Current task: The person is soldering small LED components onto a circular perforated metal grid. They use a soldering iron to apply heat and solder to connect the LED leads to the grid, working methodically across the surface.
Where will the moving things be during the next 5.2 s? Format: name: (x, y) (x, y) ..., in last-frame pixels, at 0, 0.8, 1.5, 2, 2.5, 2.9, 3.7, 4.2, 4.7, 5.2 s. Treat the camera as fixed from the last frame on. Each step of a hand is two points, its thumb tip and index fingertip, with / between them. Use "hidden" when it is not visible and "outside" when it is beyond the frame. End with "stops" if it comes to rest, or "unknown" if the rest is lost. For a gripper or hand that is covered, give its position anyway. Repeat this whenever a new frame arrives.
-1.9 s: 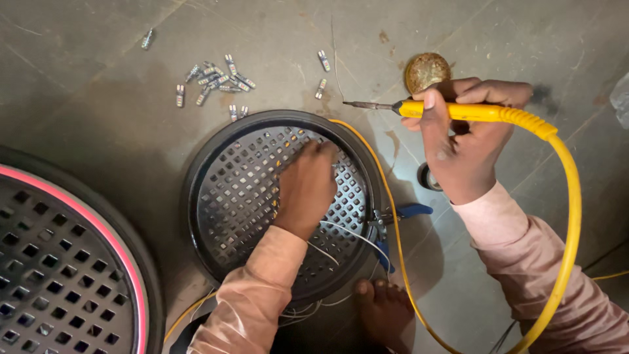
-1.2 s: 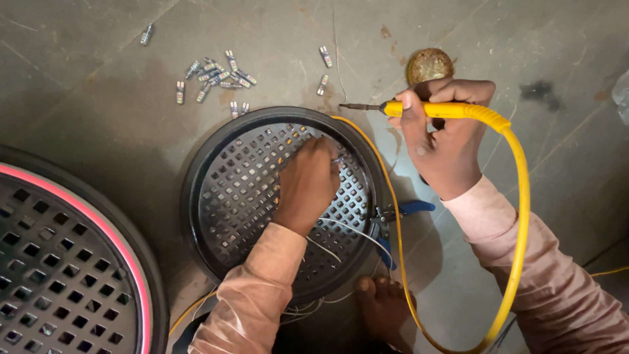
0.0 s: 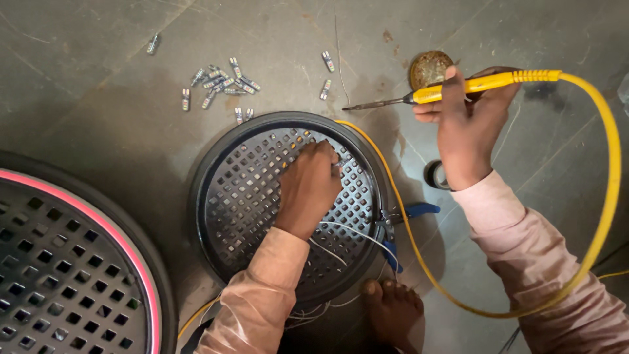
yellow soldering iron: (437, 93) (439, 102) (442, 112) (508, 100) (519, 99) (531, 78) (514, 92) stops
right hand: (453, 74)/(478, 72) (459, 87)/(461, 87) (460, 98)/(454, 103) (534, 67)/(522, 95) (552, 59)/(540, 91) (597, 57)/(567, 76) (554, 90)/(541, 99) (555, 94)/(549, 95) stops

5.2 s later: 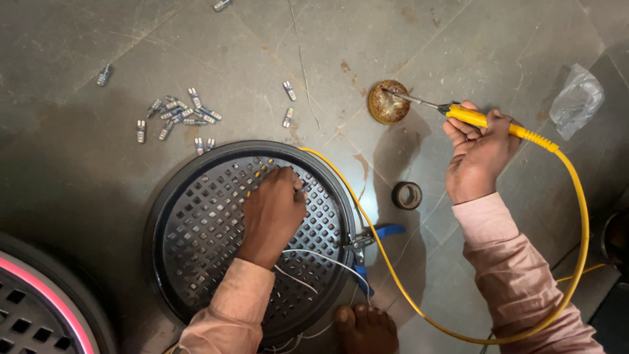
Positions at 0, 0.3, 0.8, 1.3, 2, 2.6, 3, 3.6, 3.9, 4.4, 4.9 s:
yellow soldering iron: (466, 115) (468, 115) (465, 115) (467, 113) (490, 128) (501, 126) (500, 126) (498, 124) (499, 121) (489, 114) (458, 145)
small LED bulb: (302, 191) (302, 190) (302, 188) (302, 191) (303, 191) (302, 192) (303, 192) (296, 204) (282, 216) (270, 209) (270, 209)
left hand: (301, 192)/(294, 186) (300, 192)/(294, 186) (299, 190)/(294, 184) (298, 191)/(294, 186) (300, 192)/(296, 187) (300, 193)/(296, 187) (299, 193)/(296, 187) (288, 205)/(291, 199) (265, 213)/(276, 208) (243, 231)/(253, 216) (272, 241)/(251, 248)
right hand: (500, 116)/(498, 113) (501, 115)/(501, 112) (499, 116)/(496, 113) (496, 110)/(501, 107) (507, 115)/(499, 130) (512, 106)/(512, 127) (511, 105)/(507, 124) (512, 108)/(508, 136) (512, 114)/(510, 140) (502, 122)/(497, 131) (491, 149)/(475, 151)

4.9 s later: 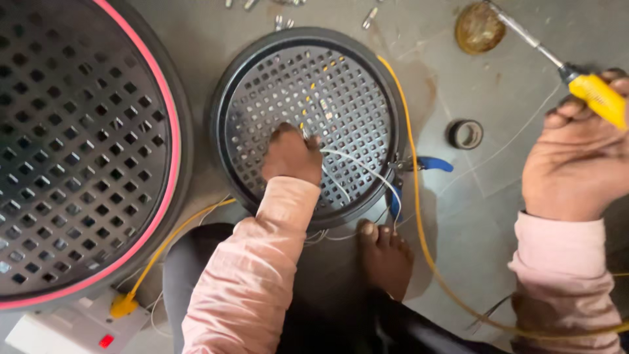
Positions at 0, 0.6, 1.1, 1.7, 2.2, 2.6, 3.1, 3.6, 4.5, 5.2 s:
yellow soldering iron: (590, 90) (502, 66) (484, 47) (498, 49) (501, 52) (498, 54) (495, 56) (512, 79) (485, 107) (471, 110)
thin white wire: (362, 164) (371, 172) (369, 157) (377, 155) (376, 155) (376, 154) (376, 153) (380, 156) (371, 150) (370, 142)
left hand: (318, 139)/(296, 138) (331, 144)/(329, 141) (340, 132)/(337, 135) (345, 127)/(339, 131) (345, 128)/(342, 134) (344, 127)/(338, 134) (345, 127)/(342, 136) (342, 130)/(338, 135) (334, 126)/(332, 133) (333, 126)/(334, 132)
right hand: outside/(611, 102) (531, 55)/(532, 60) (507, 30)/(516, 30) (523, 32)/(527, 40) (529, 34)/(527, 46) (528, 37)/(519, 49) (523, 40)/(509, 53) (535, 66)/(519, 71) (515, 89)/(511, 104) (499, 90)/(497, 106)

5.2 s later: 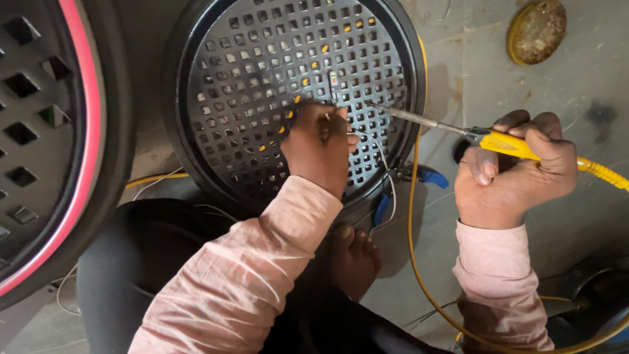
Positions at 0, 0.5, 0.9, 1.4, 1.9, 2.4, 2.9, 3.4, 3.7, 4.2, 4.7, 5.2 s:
yellow soldering iron: (501, 144) (494, 137) (465, 133) (454, 128) (458, 128) (458, 130) (477, 135) (485, 134) (500, 133) (516, 140) stops
small LED bulb: (334, 81) (334, 81) (334, 81) (334, 81) (334, 81) (334, 81) (334, 81) (334, 81) (334, 81) (350, 77) (358, 89) (352, 86)
thin white wire: (376, 144) (373, 139) (371, 137) (371, 138) (374, 140) (375, 143) (376, 143) (379, 154) (379, 153) (391, 154) (401, 152) (397, 152)
left hand: (342, 115)/(340, 121) (340, 112)/(342, 115) (339, 110)/(342, 114) (338, 108)/(342, 116) (341, 108)/(343, 118) (341, 108)/(345, 116) (340, 110)/(345, 115) (342, 115)/(340, 126) (338, 127)/(343, 117) (349, 124)/(357, 117) (365, 117)/(363, 116) (367, 112)/(356, 116)
right hand: (541, 133)/(531, 149) (537, 126)/(523, 137) (502, 122)/(496, 126) (484, 115)/(484, 121) (489, 115)/(491, 120) (489, 122)/(491, 121) (511, 125)/(508, 131) (523, 122)/(516, 130) (538, 120)/(532, 128) (560, 133)/(550, 138) stops

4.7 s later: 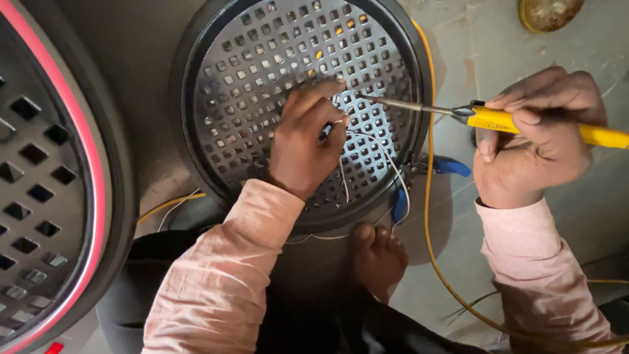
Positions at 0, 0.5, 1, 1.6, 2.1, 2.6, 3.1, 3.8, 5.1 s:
yellow soldering iron: (493, 119) (491, 118) (490, 118) (465, 121) (455, 119) (449, 125) stops
thin white wire: (381, 148) (377, 148) (376, 150) (373, 150) stops
left hand: (341, 120)/(337, 119) (342, 115)/(330, 121) (331, 117)/(328, 119) stops
right hand: (536, 103)/(530, 110) (532, 102)/(524, 109) (531, 102)/(527, 110) (500, 108)/(497, 112) (484, 111)/(486, 109) (470, 128)/(466, 123) (475, 125)/(472, 115) stops

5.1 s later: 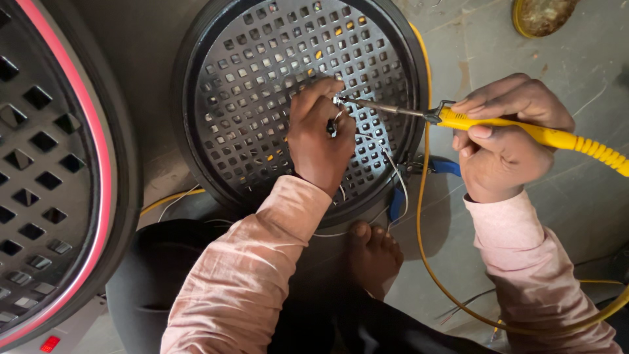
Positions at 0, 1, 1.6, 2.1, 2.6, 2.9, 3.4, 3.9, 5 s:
yellow soldering iron: (465, 122) (465, 131) (462, 129) (466, 131) (480, 131) (575, 87) (550, 62) (542, 63) (555, 59)
right hand: (487, 125)/(485, 116) (473, 126)/(476, 124) (469, 127)/(475, 125) (488, 133)/(489, 125) (502, 124)/(500, 124) (613, 82)/(604, 91) (587, 53)/(581, 62) (571, 60)/(562, 63) (592, 48)/(575, 54)

